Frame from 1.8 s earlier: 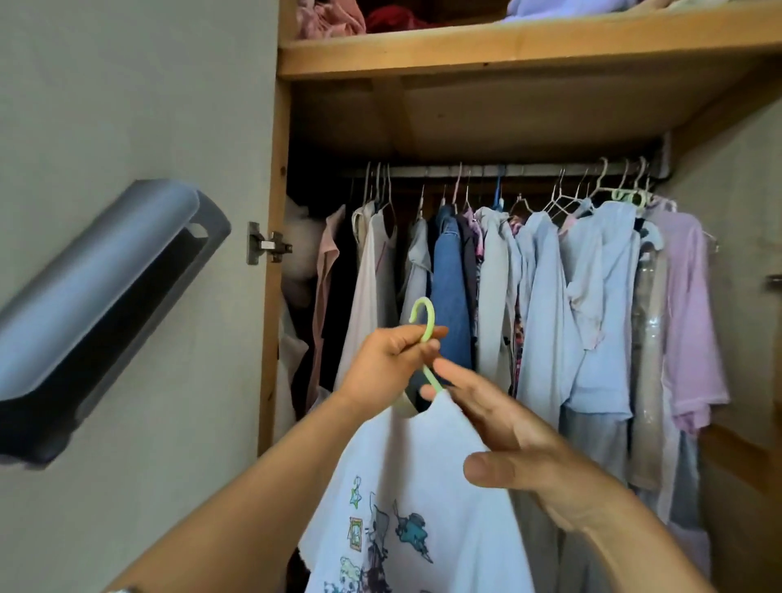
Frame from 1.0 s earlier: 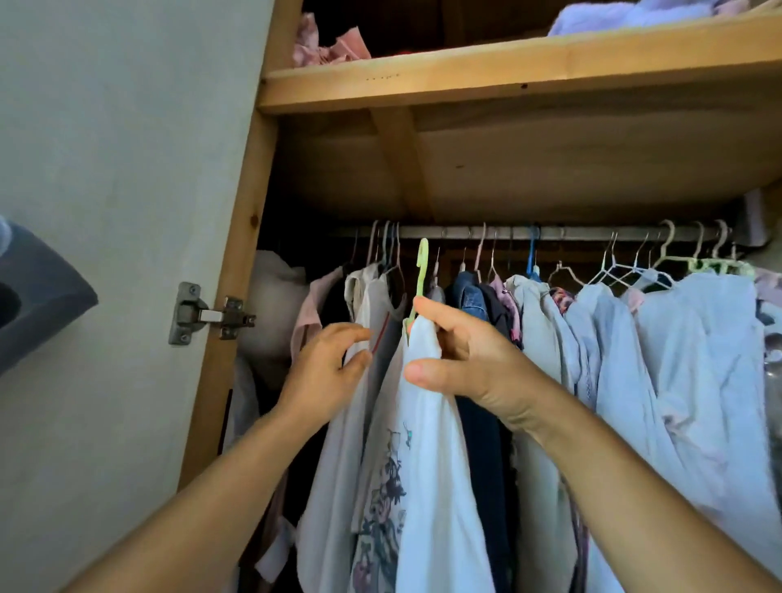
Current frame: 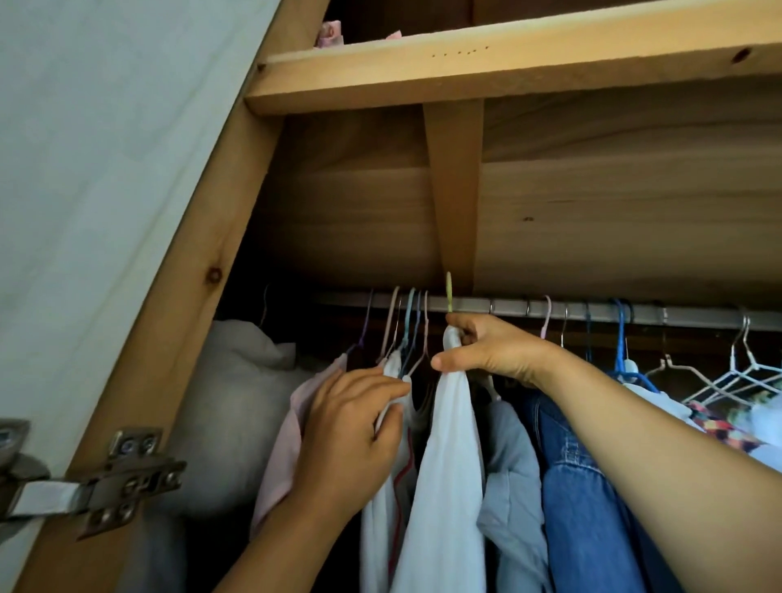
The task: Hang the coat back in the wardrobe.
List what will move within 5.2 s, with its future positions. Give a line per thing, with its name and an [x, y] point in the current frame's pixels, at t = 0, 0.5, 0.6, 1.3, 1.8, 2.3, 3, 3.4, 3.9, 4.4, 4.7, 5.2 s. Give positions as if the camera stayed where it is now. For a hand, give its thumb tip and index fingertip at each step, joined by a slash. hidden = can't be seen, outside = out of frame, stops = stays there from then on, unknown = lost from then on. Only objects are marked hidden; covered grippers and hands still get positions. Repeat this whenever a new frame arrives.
white printed T-shirt on green hanger: [442, 489] [438, 482] [439, 486] [438, 473] [416, 470] [440, 515] hidden hidden hidden hidden hidden hidden
left hand: [397, 400]/[412, 386] [402, 401]/[413, 385] [404, 404]/[415, 386] [397, 396]/[412, 377] [391, 393]/[407, 379] [403, 429]/[403, 378] unknown
right hand: [425, 369]/[443, 318] [431, 377]/[445, 330] [436, 378]/[446, 333] [430, 387]/[439, 321] [422, 365]/[433, 324] [434, 371]/[441, 311] unknown

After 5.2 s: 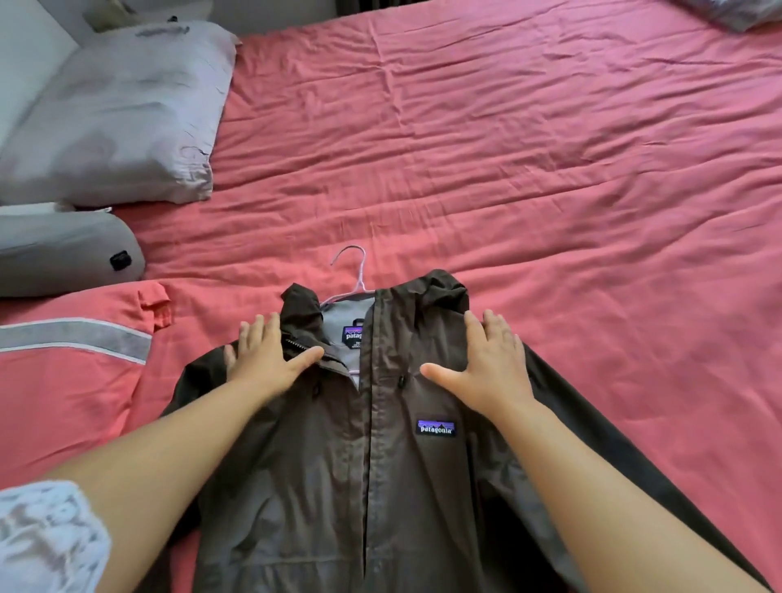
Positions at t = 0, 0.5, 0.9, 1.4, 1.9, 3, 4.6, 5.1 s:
dark brown coat on pink hanger: [367, 489] [373, 486] [381, 546] outside hidden hidden hidden hidden
left hand: [319, 346]/[270, 310] [317, 349]/[277, 338] [293, 357]/[243, 358] unknown
right hand: [423, 361]/[469, 302] [445, 381]/[492, 315] [487, 417]/[575, 273] unknown

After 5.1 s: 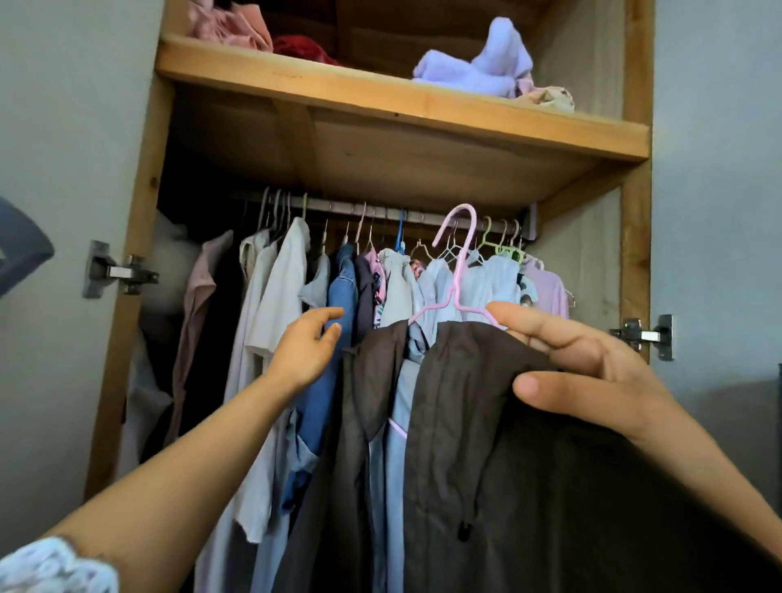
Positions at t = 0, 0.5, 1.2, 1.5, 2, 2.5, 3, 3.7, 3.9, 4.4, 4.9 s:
white printed T-shirt on green hanger: [279, 300] [279, 300] [279, 300] [279, 300] [279, 300] [255, 265] [250, 260] [276, 325] [273, 320] [277, 328] [281, 303]
dark brown coat on pink hanger: [477, 501] [484, 508] outside [438, 521] [404, 433] [392, 400] [347, 364] [351, 320] [352, 310] [337, 329] [306, 441]
left hand: [335, 327]/[340, 312] [347, 337]/[356, 332] [375, 389]/[338, 416] [312, 353]/[318, 352] [327, 309]/[338, 281] [286, 314]/[274, 274] [263, 312]/[270, 282] [306, 251]/[311, 229] [304, 251]/[311, 233] [305, 258]/[310, 244] [320, 309]/[339, 271]
right hand: [527, 433]/[478, 330] [516, 438]/[489, 340] [542, 506]/[477, 403] [461, 413]/[440, 348] [413, 350]/[399, 302] [387, 323]/[388, 277] [343, 262]/[331, 250] [338, 251]/[342, 229] [337, 238]/[339, 217] [321, 245]/[332, 234] [366, 328]/[367, 294]

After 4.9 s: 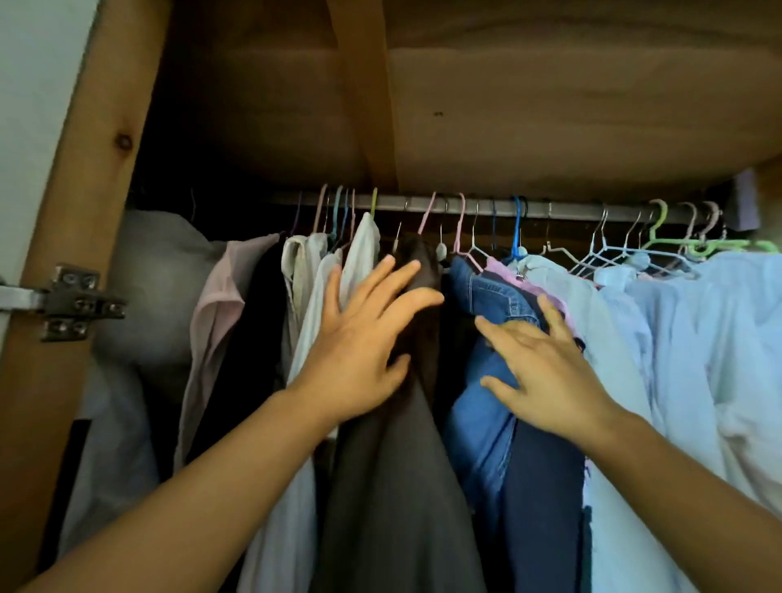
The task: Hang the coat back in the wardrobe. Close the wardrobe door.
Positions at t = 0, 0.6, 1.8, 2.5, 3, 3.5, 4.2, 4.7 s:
white wardrobe door with gold handle: [27, 134] [27, 134] [27, 134] hidden hidden outside hidden hidden
left hand: [407, 359]/[441, 289] [447, 464]/[432, 357] unknown
right hand: [482, 389]/[479, 330] [517, 428]/[510, 360] unknown

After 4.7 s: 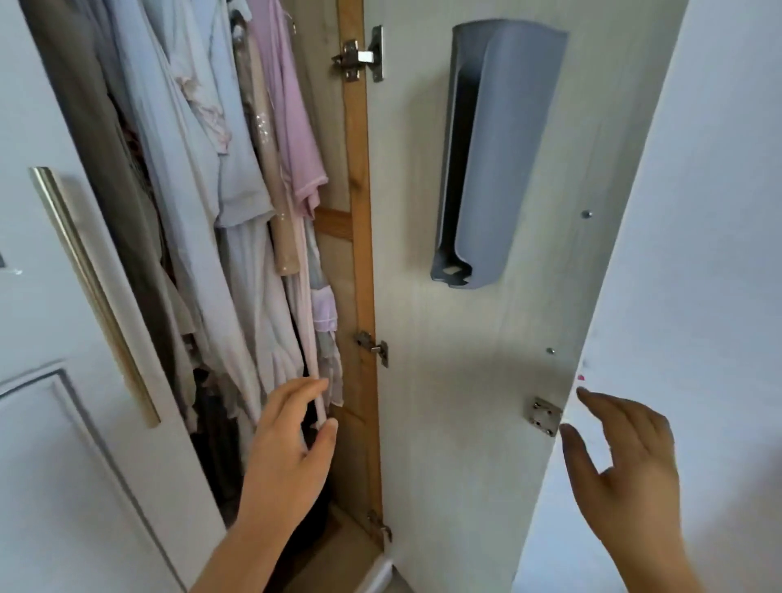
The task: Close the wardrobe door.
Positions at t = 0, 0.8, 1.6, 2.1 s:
white wardrobe door with gold handle and keyhole: [489, 312] [479, 322] [320, 282] [298, 265]
left hand: [331, 415]/[329, 378] [371, 427]/[372, 380] [279, 432]/[256, 370] [196, 427]/[174, 367]
right hand: [569, 423]/[575, 392] [530, 411]/[554, 373] [300, 353]/[298, 369] [214, 328]/[217, 343]

